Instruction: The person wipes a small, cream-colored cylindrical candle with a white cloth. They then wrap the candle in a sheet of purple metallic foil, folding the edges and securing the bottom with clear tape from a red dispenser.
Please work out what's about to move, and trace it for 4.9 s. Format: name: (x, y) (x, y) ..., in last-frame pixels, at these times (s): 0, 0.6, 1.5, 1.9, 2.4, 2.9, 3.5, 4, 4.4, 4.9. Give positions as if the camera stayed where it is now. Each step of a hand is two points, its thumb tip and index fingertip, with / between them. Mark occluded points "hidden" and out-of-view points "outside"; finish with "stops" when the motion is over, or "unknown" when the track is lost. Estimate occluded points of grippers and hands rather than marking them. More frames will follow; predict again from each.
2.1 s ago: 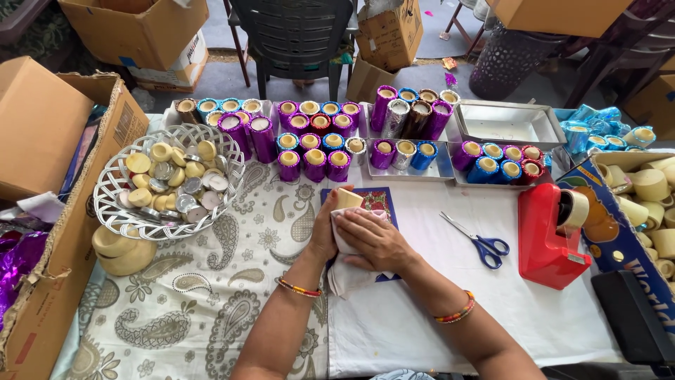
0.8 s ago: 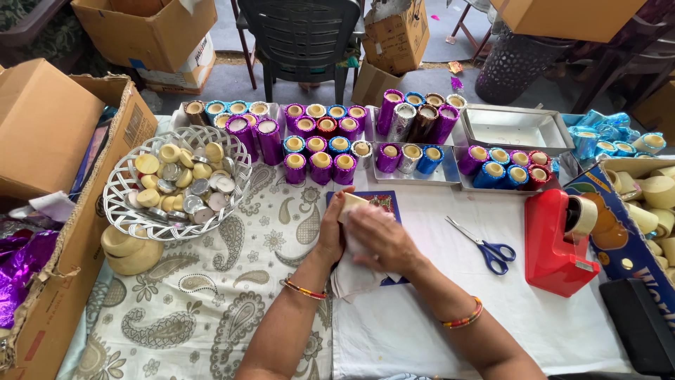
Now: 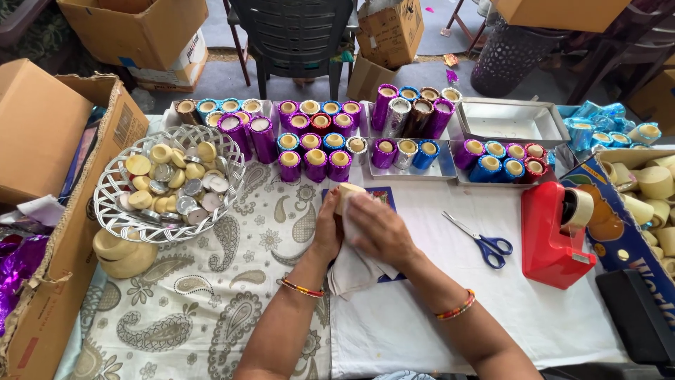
white wiping cloth: (355, 256) (363, 249) (362, 232) (366, 239) (366, 240) (355, 255) stops
tall purple foil-wrapped candle: (263, 138) (263, 138) (425, 53) (485, 97) (480, 110) stops
left hand: (332, 191)/(346, 187) (352, 199)/(354, 187) (351, 191)/(353, 186) (361, 195)/(361, 192) (356, 195)/(360, 191) (330, 190)/(340, 181) (346, 194)/(357, 189) (338, 191)/(349, 182) stops
right hand: (352, 236)/(352, 207) (304, 159)/(312, 123) (418, 49)/(454, 4) (479, 91)/(516, 66) (429, 103)/(450, 87) (361, 229)/(345, 214) (369, 217)/(362, 198) (356, 231)/(350, 207) (354, 236)/(346, 221) (360, 227)/(353, 205)

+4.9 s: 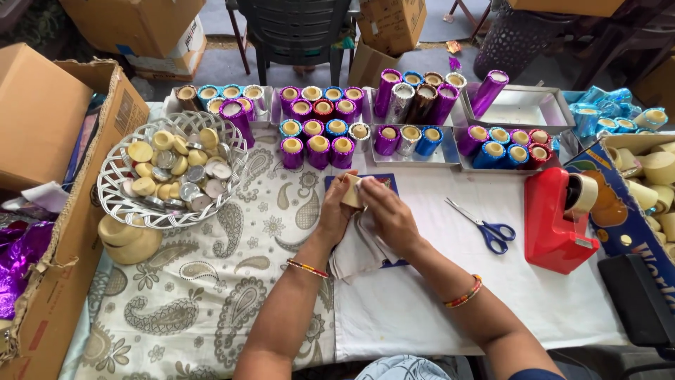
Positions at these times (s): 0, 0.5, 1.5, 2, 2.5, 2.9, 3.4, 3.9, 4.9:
small cream cylindrical candle: (353, 191) (352, 190) (354, 190) (353, 190) (352, 192) (352, 193) (353, 195) (357, 192) (366, 199)
left hand: (342, 178)/(353, 171) (337, 177)/(352, 171) (342, 179)/(354, 174) (340, 179)/(350, 172) (336, 181)/(349, 174) (341, 181)/(351, 174) (344, 181)/(354, 176) (341, 180)/(350, 174) (372, 206)/(366, 185)
right hand: (367, 213)/(360, 190) (370, 209)/(361, 189) (359, 223)/(353, 203) (355, 222)/(349, 207) (354, 221)/(343, 209) (363, 220)/(359, 193) (363, 224)/(359, 198) (389, 192)/(385, 177) (379, 205)/(370, 194)

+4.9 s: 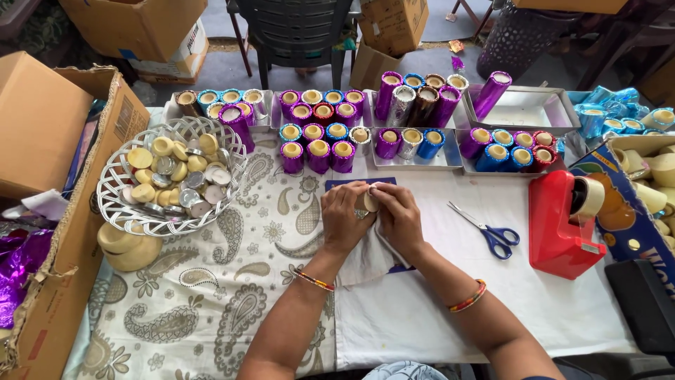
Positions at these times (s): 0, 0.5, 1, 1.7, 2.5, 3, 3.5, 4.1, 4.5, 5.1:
left hand: (373, 208)/(367, 187) (359, 189)/(356, 171) (361, 190)/(363, 180) (363, 191)/(360, 179) (364, 194)/(356, 174) (364, 190)/(357, 174) (356, 187)/(361, 191) (360, 189)/(357, 177) (380, 207)/(373, 185) (389, 212)/(382, 184)
right hand: (380, 207)/(371, 196) (387, 200)/(382, 189) (382, 201)/(375, 187) (387, 199)/(385, 188) (384, 203)/(384, 199) (387, 212)/(387, 208) (399, 199)/(389, 192) (388, 205)/(384, 197) (386, 201)/(382, 185) (393, 194)/(382, 185)

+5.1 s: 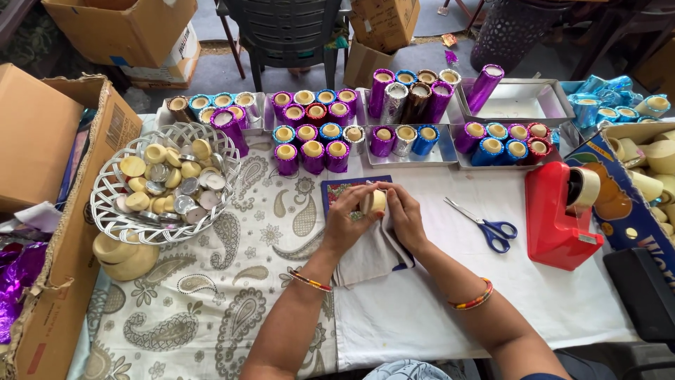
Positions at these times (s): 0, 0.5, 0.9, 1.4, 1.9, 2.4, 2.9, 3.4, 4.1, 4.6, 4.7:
small cream cylindrical candle: (373, 202) (352, 189) (355, 189) (361, 191) (365, 193) (341, 178) (354, 214) (362, 223) (367, 222) (386, 206) (386, 205)
white wiping cloth: (369, 250) (368, 248) (362, 245) (364, 243) (364, 247) (369, 243) (476, 199) stops
purple metallic foil sheet: hidden hidden hidden hidden hidden hidden hidden outside (21, 288) (355, 207) (371, 217)
left hand: (383, 211)/(375, 184) (344, 189)/(340, 183) (360, 200)/(350, 179) (360, 198)/(351, 193) (351, 193)/(351, 201) (331, 181)/(331, 187) (347, 227)/(328, 195) (16, 278)/outside (16, 242)/outside (344, 216)/(357, 195) (360, 231)/(368, 209)
right hand: (387, 193)/(376, 185) (378, 208)/(370, 199) (367, 214)/(361, 195) (370, 206)/(374, 178) (367, 211)/(378, 181) (355, 253)/(351, 219) (357, 233)/(354, 202) (362, 242)/(361, 205) (366, 241)/(365, 205) (376, 218)/(395, 185) (372, 231)/(386, 199)

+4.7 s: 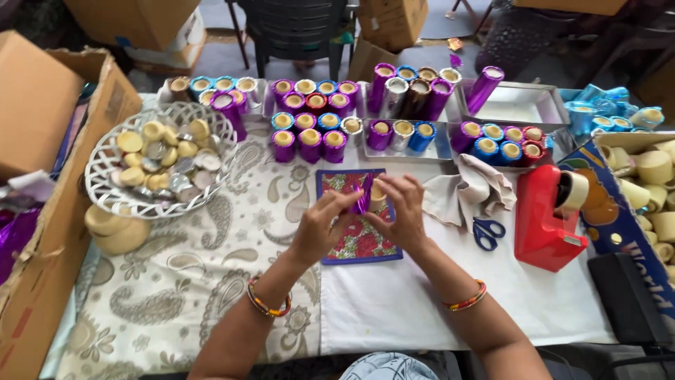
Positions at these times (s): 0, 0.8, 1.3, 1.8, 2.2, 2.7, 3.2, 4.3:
small cream cylindrical candle: (380, 192) (380, 192) (382, 189) (374, 205) (366, 204) (366, 208) (361, 212) hidden
purple metallic foil sheet: (362, 197) (344, 203) (334, 198) (365, 200) (364, 206) (354, 223) (359, 223) (359, 205)
left hand: (349, 211)/(358, 188) (330, 196)/(311, 173) (315, 193)/(306, 192) (341, 208)/(336, 206) (352, 223)/(343, 218) (356, 241)/(343, 243) (358, 227)/(353, 205) (351, 269)/(355, 216)
right hand: (362, 212)/(378, 182) (383, 195)/(378, 193) (373, 200)/(385, 176) (375, 211)/(380, 188) (360, 216)/(374, 194) (362, 231)/(367, 191) (367, 260)/(367, 177) (378, 205)/(381, 199)

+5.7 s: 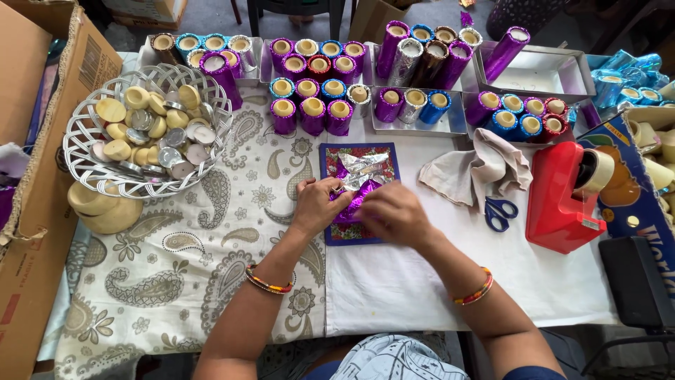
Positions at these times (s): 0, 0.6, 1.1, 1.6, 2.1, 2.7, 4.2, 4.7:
purple metallic foil sheet: (359, 188) (353, 190) (360, 192) (366, 196) (366, 198) (364, 208) (359, 194) (358, 194)
left hand: (354, 194)/(346, 191) (340, 184)/(335, 179) (364, 208)/(356, 190) (363, 240)/(366, 214) (363, 242)/(366, 214) (364, 244)/(365, 219) (363, 227)/(357, 210) (365, 221)/(354, 209)
right hand: (360, 209)/(365, 202) (351, 225)/(352, 200) (358, 230)/(356, 191) (379, 180)/(380, 156) (360, 190)/(346, 176) (351, 153)/(327, 179) (366, 221)/(368, 209) (368, 245)/(370, 207)

